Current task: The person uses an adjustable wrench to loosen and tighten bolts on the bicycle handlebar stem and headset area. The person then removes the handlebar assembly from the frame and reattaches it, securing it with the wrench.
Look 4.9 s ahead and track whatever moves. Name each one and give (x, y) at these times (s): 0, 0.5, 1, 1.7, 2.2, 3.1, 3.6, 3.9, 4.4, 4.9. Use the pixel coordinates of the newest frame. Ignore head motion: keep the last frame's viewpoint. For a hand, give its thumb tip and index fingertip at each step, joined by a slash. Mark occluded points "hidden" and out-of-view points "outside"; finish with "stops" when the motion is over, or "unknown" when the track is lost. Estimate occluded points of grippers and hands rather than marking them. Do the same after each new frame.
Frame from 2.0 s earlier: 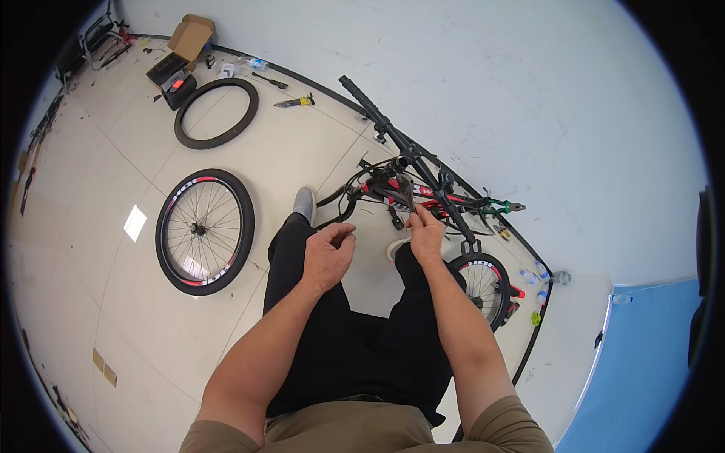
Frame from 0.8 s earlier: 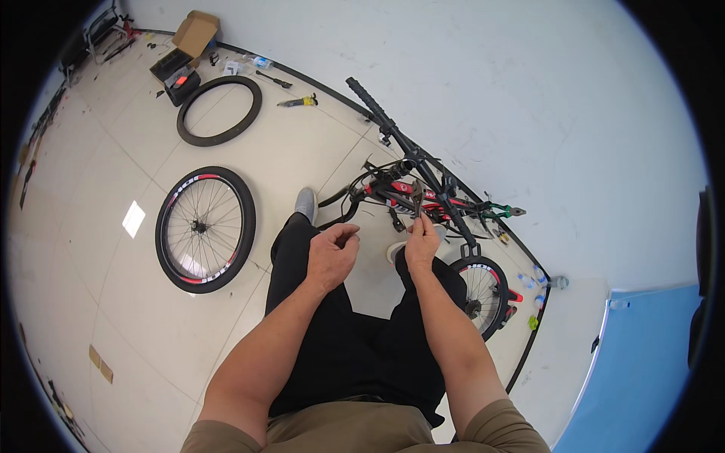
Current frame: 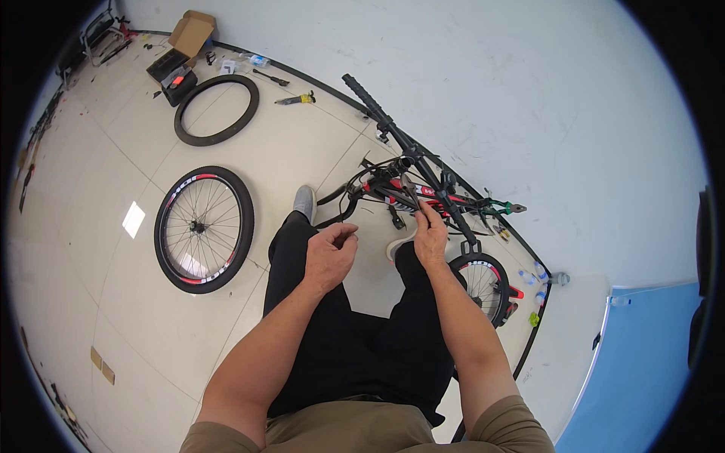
silver adjustable wrench: (413, 197) (413, 197) (411, 198) (411, 198) (410, 198) (418, 204) (408, 200) (407, 199) (411, 202) (402, 211)
right hand: (418, 214)/(421, 202) (418, 212)/(419, 200) (417, 212)/(418, 200) (416, 214)/(417, 202) (415, 215)/(414, 203) (420, 221)/(419, 212) (413, 215)/(412, 204) (413, 213)/(412, 203) (414, 214)/(410, 208) (402, 221)/(405, 220)

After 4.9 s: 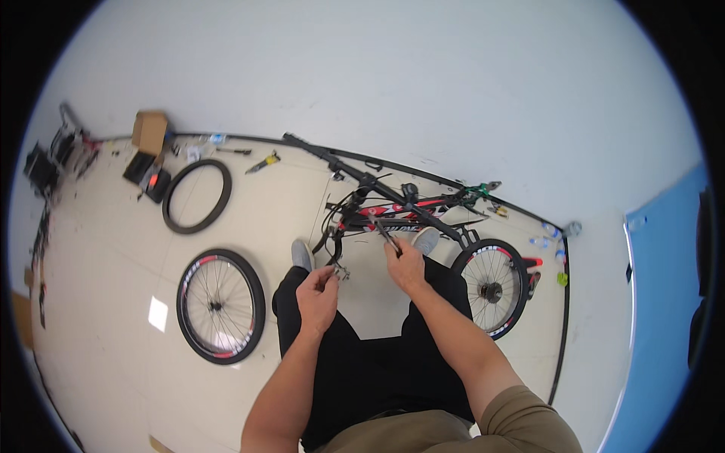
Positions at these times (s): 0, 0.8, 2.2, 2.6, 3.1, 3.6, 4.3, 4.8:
silver adjustable wrench: (386, 236) (459, 234) (393, 313) (443, 316) (456, 317) (463, 310) (458, 305) (455, 304)
red and black bicycle frame with handlebar: (402, 211) (409, 209) (424, 216) (425, 216) (430, 211) (424, 210) stops
left hand: (334, 277)/(333, 269) (331, 286)/(331, 279) (376, 296)/(371, 301) (380, 296)/(375, 307) (369, 279)/(363, 292) (363, 268)/(357, 282) (366, 267)/(361, 280) (365, 266)/(363, 279)
right hand: (388, 245)/(392, 242) (446, 244)/(444, 229) (380, 326)/(369, 312) (430, 317)/(424, 313) (448, 316)/(444, 315) (455, 314)/(450, 305) (448, 310)/(444, 300) (447, 308)/(442, 299)

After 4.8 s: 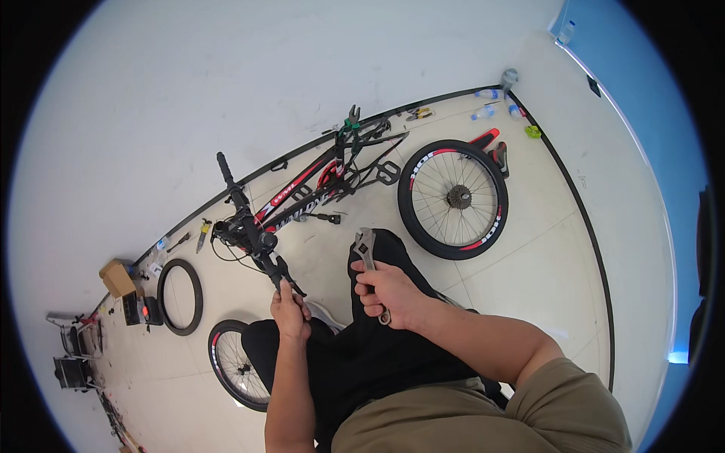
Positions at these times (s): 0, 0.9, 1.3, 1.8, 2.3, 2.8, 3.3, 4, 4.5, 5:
red and black bicycle frame with handlebar: (292, 190) (292, 191) (294, 194) (297, 194) (298, 192) (288, 189) (284, 202) stops
left hand: (283, 280)/(293, 290) (288, 278)/(296, 287) (293, 283)/(301, 292) (302, 288)/(310, 295) (301, 287)/(308, 294) (280, 281)/(290, 289) (305, 277)/(312, 285) (315, 266)/(324, 273) (312, 269)/(319, 278) (309, 271)/(315, 279)
right hand: (359, 278)/(354, 269) (363, 277)/(357, 265) (362, 279)/(356, 268) (361, 280)/(355, 269) (360, 280)/(355, 270) (364, 279)/(358, 267) (372, 271)/(364, 261) (374, 269)/(366, 263) (364, 277)/(357, 270) (361, 278)/(354, 270)

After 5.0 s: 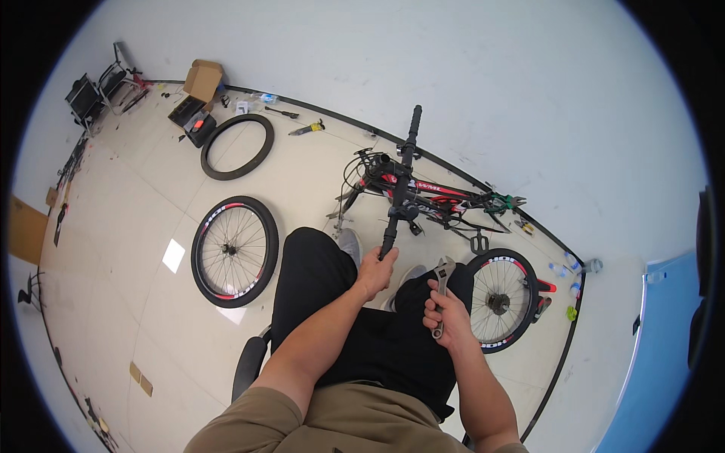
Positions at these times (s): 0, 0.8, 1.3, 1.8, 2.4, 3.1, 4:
silver adjustable wrench: (442, 290) (443, 290) (443, 290) (432, 288) (424, 288) (418, 285) (435, 240)
left hand: (397, 249)/(392, 258) (400, 247)/(395, 256) (404, 249)/(399, 258) (393, 247)/(389, 258) (385, 242)/(386, 256) (387, 246)/(388, 259) (381, 247)/(383, 260)
right hand: (434, 292)/(430, 282) (435, 292)/(432, 282) (435, 292)/(431, 283) (425, 291)/(420, 284) (420, 290)/(413, 285) (415, 285)/(408, 278) (424, 234)/(424, 230)

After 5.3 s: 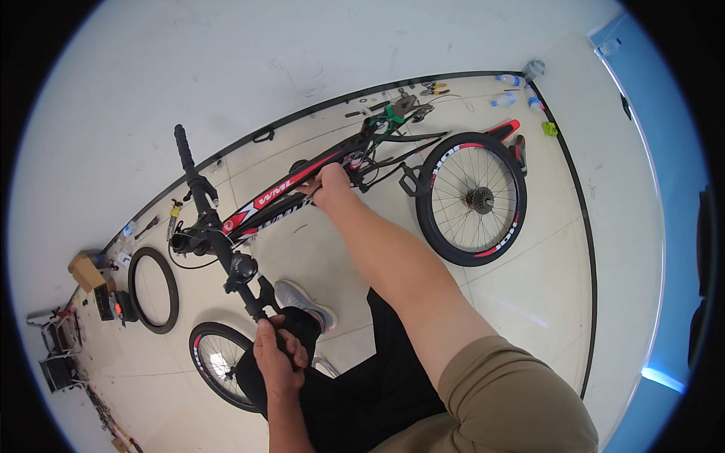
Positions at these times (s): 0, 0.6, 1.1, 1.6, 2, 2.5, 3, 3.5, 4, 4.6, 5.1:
silver adjustable wrench: (310, 190) (316, 199) (288, 262) (285, 244) (265, 245) (268, 245) (255, 252) (255, 253) (255, 248) (255, 248) (271, 246)
red and black bicycle frame with handlebar: (285, 190) (294, 186) (277, 178) (277, 177) (277, 176) (278, 176) (274, 175) (276, 173) (261, 178) (263, 176) (269, 175)
left hand: (261, 322)/(283, 321) (259, 311)/(279, 311) (233, 300)/(249, 306) (244, 302)/(252, 286) (247, 305)/(255, 293) (246, 302)/(255, 282) (244, 300)/(254, 289) (245, 299)/(251, 286) (252, 294)/(252, 280) (256, 299)/(264, 295) (251, 297)/(254, 296)
right hand: (318, 171)/(312, 163) (321, 174)/(313, 174) (272, 271)/(265, 274) (267, 255)/(265, 256) (244, 258)/(249, 266) (251, 262)/(253, 266) (238, 270)/(240, 272) (236, 274)/(236, 274) (241, 269)/(242, 267) (247, 257)/(242, 267) (264, 265)/(256, 261)

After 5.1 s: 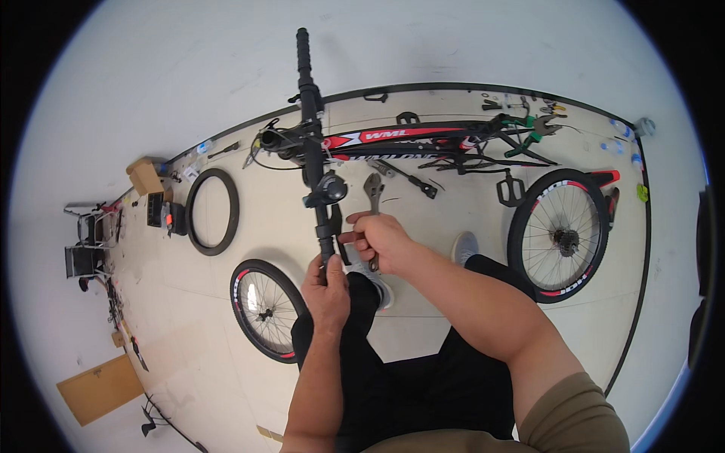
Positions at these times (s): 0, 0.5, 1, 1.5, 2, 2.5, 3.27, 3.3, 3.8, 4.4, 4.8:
silver adjustable wrench: (374, 211) (365, 188) (346, 106) (258, 114) (250, 122) stops
red and black bicycle frame with handlebar: (391, 138) (387, 136) (417, 138) (408, 143) (380, 142) (392, 138) (383, 132) (383, 132) (383, 132) (382, 140) (337, 170)
left hand: (333, 256)/(334, 255) (310, 259)/(307, 253) (325, 254)/(321, 249) (334, 251)/(326, 245) (330, 250)/(320, 244) (290, 234)/(296, 227) (310, 152)/(305, 164) (311, 151)/(304, 164) (313, 152)/(299, 162) (308, 165)/(294, 170) (261, 184)/(257, 198)
right hand: (357, 227)/(347, 220) (356, 197)/(351, 207) (305, 124)/(307, 117) (269, 129)/(279, 106) (372, 243)/(373, 232) (317, 287)/(312, 288) (314, 268)/(314, 255) (317, 262)/(318, 247) (449, 137)/(445, 136) (445, 125)/(435, 126) (399, 142)/(391, 148)

